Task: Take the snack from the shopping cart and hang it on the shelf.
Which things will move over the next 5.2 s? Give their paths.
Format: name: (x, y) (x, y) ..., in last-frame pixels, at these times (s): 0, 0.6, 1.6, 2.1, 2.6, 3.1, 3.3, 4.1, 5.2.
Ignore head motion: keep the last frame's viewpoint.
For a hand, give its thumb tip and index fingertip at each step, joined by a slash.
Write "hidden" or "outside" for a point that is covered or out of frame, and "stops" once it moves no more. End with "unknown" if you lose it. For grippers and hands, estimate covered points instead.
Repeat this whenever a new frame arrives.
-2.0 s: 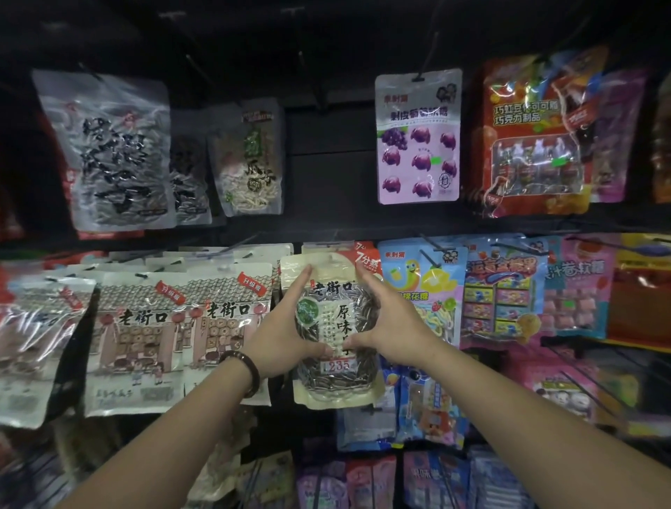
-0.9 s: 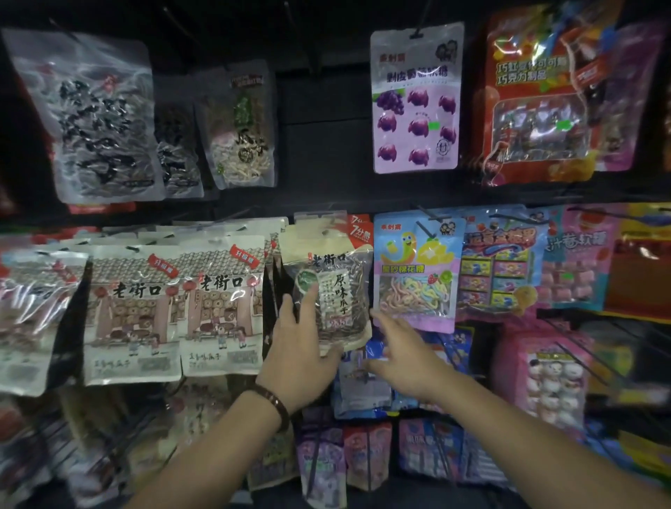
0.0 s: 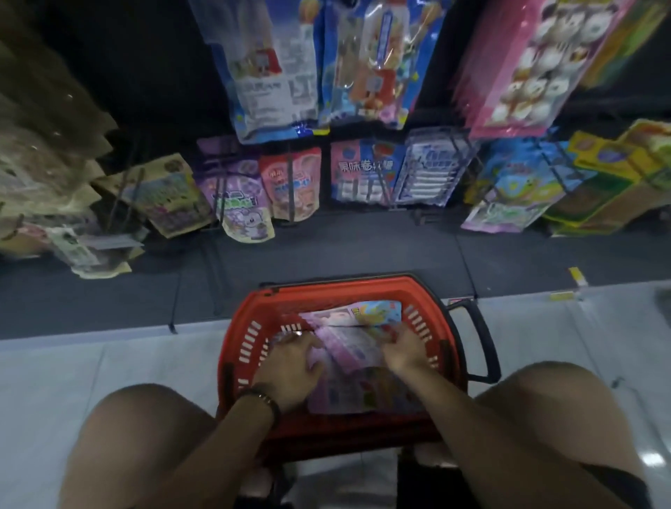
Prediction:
blue and pink marshmallow bag: (354, 331) (352, 350) (365, 318) (355, 114) outside outside outside outside outside
left hand: (319, 366)/(323, 353) (322, 353)/(324, 345) (338, 316)/(349, 286) (319, 65)/(285, 22) unknown
right hand: (376, 342)/(382, 332) (365, 310)/(373, 322) (477, 252)/(471, 191) (495, 46)/(467, 51) unknown

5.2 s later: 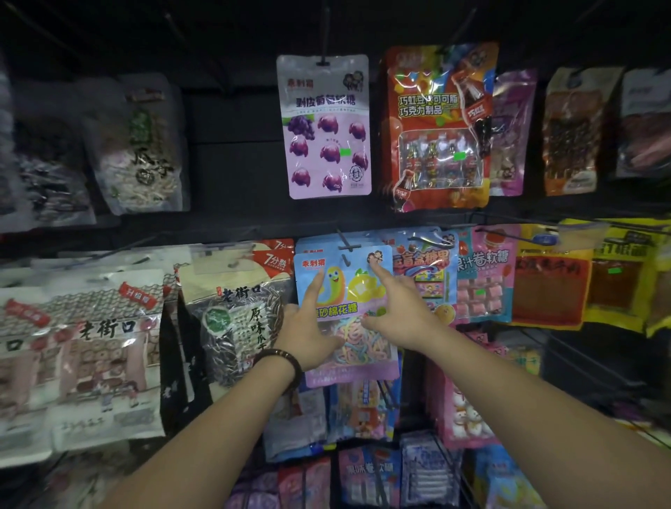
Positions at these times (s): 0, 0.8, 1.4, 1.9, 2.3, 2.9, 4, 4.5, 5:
blue and pink marshmallow bag: (347, 315) (349, 289) stops
blue and pink marshmallow bag: hidden outside outside outside outside outside (365, 484) (358, 377) (359, 347)
left hand: (340, 339)/(323, 267) outside outside outside outside outside (338, 492)/(293, 401) (346, 402)/(327, 302) (347, 368)/(327, 267)
right hand: (363, 321)/(372, 257) outside outside outside outside outside (396, 494)/(403, 396) (385, 388)/(390, 294) (383, 351)/(381, 260)

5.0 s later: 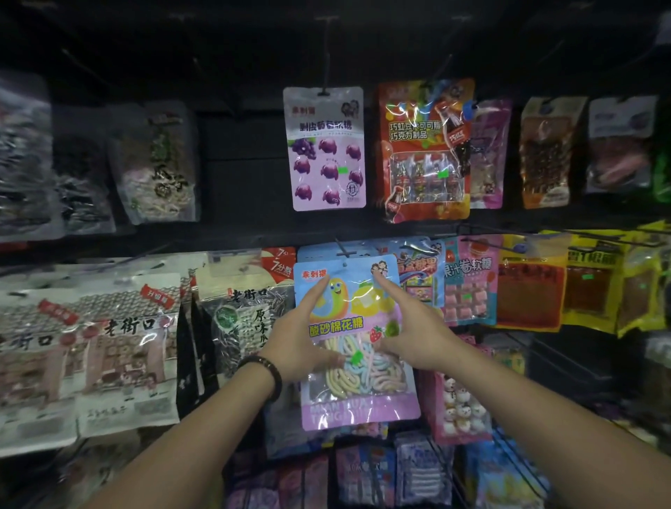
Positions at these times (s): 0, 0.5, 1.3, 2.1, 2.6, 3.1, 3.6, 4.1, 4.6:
blue and pink marshmallow bag: (354, 342) (353, 347) (340, 314) (341, 299) stops
blue and pink marshmallow bag: outside outside outside outside outside outside outside outside (337, 445)
left hand: (344, 360)/(327, 271) (341, 360)/(331, 276) (338, 341)/(324, 277) outside outside outside outside outside (359, 488)/(346, 453)
right hand: (376, 344)/(374, 264) (376, 344)/(374, 268) (368, 340)/(372, 281) outside outside outside outside outside outside/(344, 464)

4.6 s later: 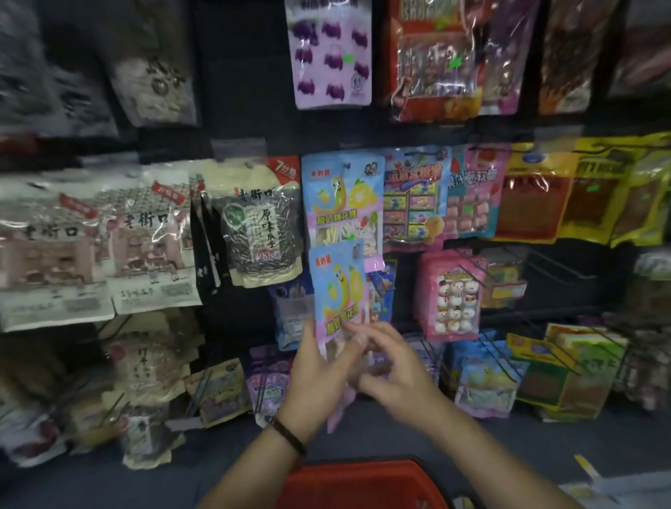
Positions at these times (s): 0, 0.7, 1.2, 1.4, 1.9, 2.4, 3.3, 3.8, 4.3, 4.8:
blue and pink marshmallow bag: (339, 320) (352, 275) (357, 235) (355, 235) (354, 235) (347, 218) stops
dark blue candy machine bag: hidden hidden hidden hidden hidden hidden outside outside outside (344, 505)
left hand: (356, 341)/(346, 317) (337, 285)/(331, 210) (338, 243)/(337, 166) (335, 242)/(340, 166) (333, 238)/(334, 169) (345, 237)/(335, 174) outside outside outside (326, 503)/(313, 494)
right hand: (352, 371)/(344, 323) (363, 283)/(377, 208) (361, 237)/(381, 162) (360, 238)/(380, 164) (361, 236)/(374, 170) (364, 247)/(370, 190) outside outside outside outside/(358, 498)

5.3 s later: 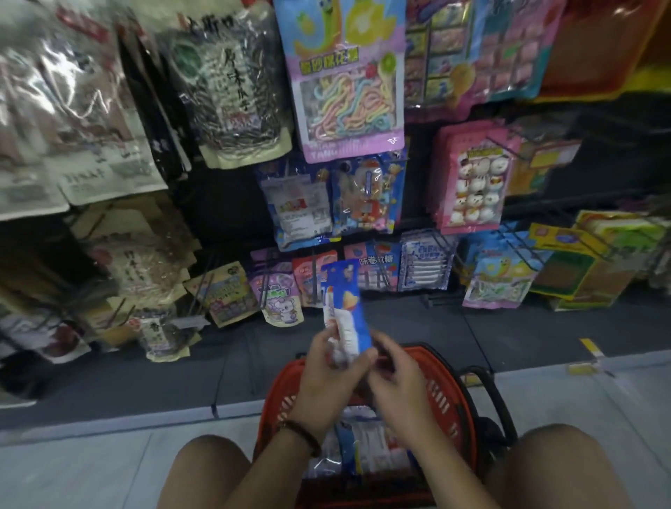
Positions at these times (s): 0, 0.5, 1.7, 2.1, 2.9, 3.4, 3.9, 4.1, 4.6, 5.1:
dark blue candy machine bag: (346, 315) (350, 315) (394, 232) (393, 229) (378, 201) stops
dark blue candy machine bag: (375, 446) (375, 446) (375, 446) (375, 446) (375, 446) (375, 446) (375, 436) (375, 440) (368, 420) (354, 392)
left hand: (369, 356)/(349, 336) (339, 324)/(337, 311) (371, 251)/(366, 236) (372, 245)/(368, 232) (362, 215)/(353, 210) (342, 353)/(343, 349) (353, 430)/(346, 433) (372, 433)/(344, 434) (360, 417)/(350, 410) (337, 390)/(335, 378)
right hand: (359, 355)/(358, 331) (384, 331)/(391, 290) (416, 254)/(431, 214) (416, 251)/(428, 211) (393, 266)/(398, 239) (382, 356)/(380, 354) (394, 428)/(395, 429) (392, 431)/(394, 422) (382, 407)/(393, 410) (387, 395)/(398, 423)

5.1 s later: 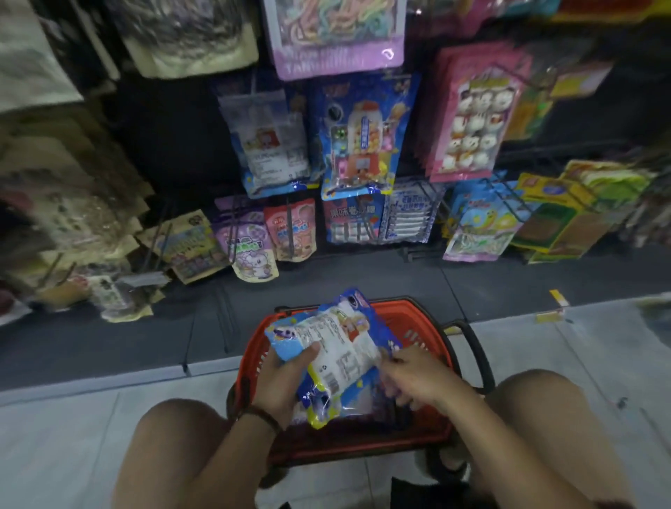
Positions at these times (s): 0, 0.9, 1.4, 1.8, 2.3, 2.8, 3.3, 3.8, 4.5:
dark blue candy machine bag: (335, 352) (339, 314) (339, 305) (351, 284) (382, 196) (379, 180) (371, 164) (362, 146) (367, 157)
white and purple candy packet: (300, 375) (300, 375) (300, 375) (300, 375) (300, 375) (300, 375) (300, 375) (300, 375) (338, 381)
left hand: (318, 350)/(315, 337) (367, 359)/(338, 316) (313, 312)/(320, 301) (335, 297)/(296, 240) (367, 216)/(362, 153) (362, 199)/(361, 138) (358, 181)/(356, 123) (360, 176)/(349, 119) (323, 347)/(331, 343)
right hand: (372, 355)/(383, 382) (352, 342)/(358, 320) (377, 321)/(388, 277) (381, 305)/(388, 256) (411, 218)/(425, 174) (413, 199)/(424, 153) (398, 199)/(414, 152) (391, 215)/(394, 187) (360, 371)/(364, 376)

